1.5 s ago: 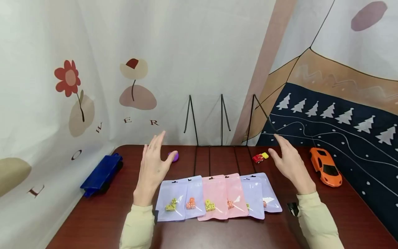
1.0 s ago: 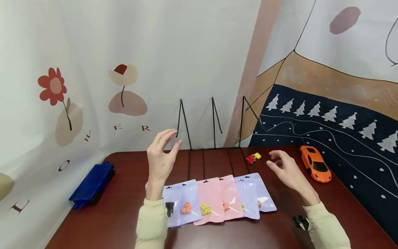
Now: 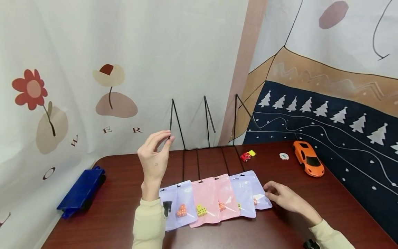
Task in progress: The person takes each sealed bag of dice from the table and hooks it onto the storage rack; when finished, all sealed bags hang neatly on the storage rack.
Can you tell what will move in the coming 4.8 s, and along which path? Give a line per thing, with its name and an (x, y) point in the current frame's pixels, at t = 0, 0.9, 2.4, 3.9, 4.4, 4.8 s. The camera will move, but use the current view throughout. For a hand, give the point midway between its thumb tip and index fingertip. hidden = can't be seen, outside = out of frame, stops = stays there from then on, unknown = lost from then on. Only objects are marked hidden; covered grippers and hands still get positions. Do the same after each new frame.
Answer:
purple bag of orange dice: (257, 190) (260, 187) (261, 160) (256, 145) (253, 138) (250, 134)
right hand: (259, 194) (266, 192) (273, 171) (265, 156) (262, 149) (259, 144)

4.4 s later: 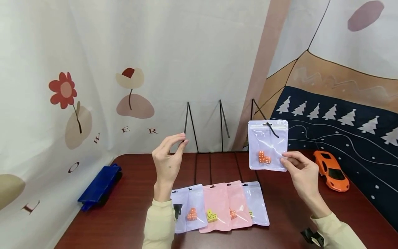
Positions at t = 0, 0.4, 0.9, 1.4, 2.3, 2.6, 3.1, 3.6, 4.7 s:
purple bag of orange dice: (268, 145) (265, 140) (260, 133) (258, 130) (256, 125) (255, 124) (253, 121) (253, 121) (251, 118)
right hand: (278, 157) (274, 152) (269, 144) (267, 140) (265, 134) (265, 133) (261, 132) stops

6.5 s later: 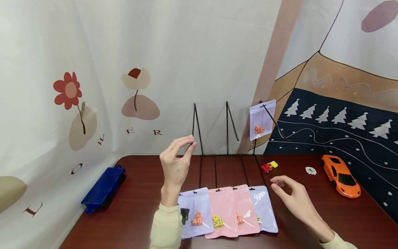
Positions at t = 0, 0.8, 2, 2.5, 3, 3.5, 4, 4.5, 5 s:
purple bag of yellow dice: (262, 209) (262, 209) (263, 209) (264, 209) (266, 206) (267, 204) (268, 200) (269, 193) (271, 186)
right hand: (267, 183) (267, 202) (265, 214) (267, 218) (268, 215) (272, 210) (274, 207) (277, 201) (279, 195)

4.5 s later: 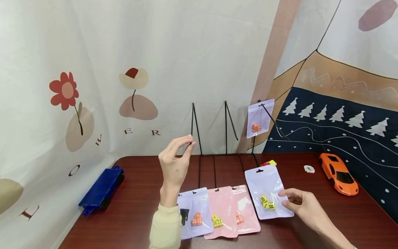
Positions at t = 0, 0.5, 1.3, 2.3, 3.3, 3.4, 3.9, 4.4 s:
purple bag of yellow dice: (269, 192) (271, 185) (275, 175) (282, 167) (283, 157) (283, 156) (275, 149) (272, 145)
right hand: (276, 200) (278, 194) (284, 184) (292, 181) (291, 170) (290, 169) (282, 161) (278, 156)

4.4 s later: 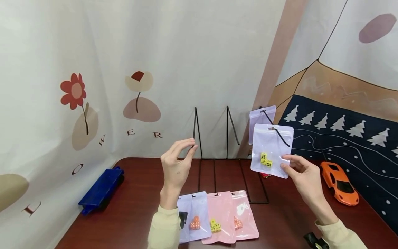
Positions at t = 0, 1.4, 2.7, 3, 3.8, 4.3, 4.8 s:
purple bag of yellow dice: (272, 150) (270, 139) (263, 130) (263, 129) (263, 127) stops
right hand: (278, 161) (274, 149) (267, 140) (267, 140) (269, 136) (267, 141) (257, 158)

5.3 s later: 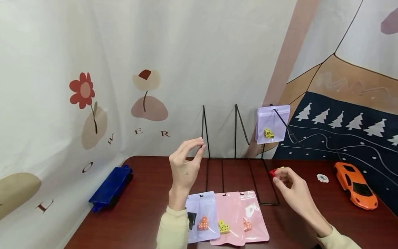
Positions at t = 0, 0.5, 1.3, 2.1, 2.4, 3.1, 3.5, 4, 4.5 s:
pink bag of orange dice: (254, 216) (254, 216) (254, 216) (254, 216) (254, 216) (256, 213) (259, 218) (263, 205) (260, 195)
right hand: (270, 176) (270, 185) (260, 212) (258, 222) (256, 225) (263, 223) (264, 226) (269, 214) (269, 206)

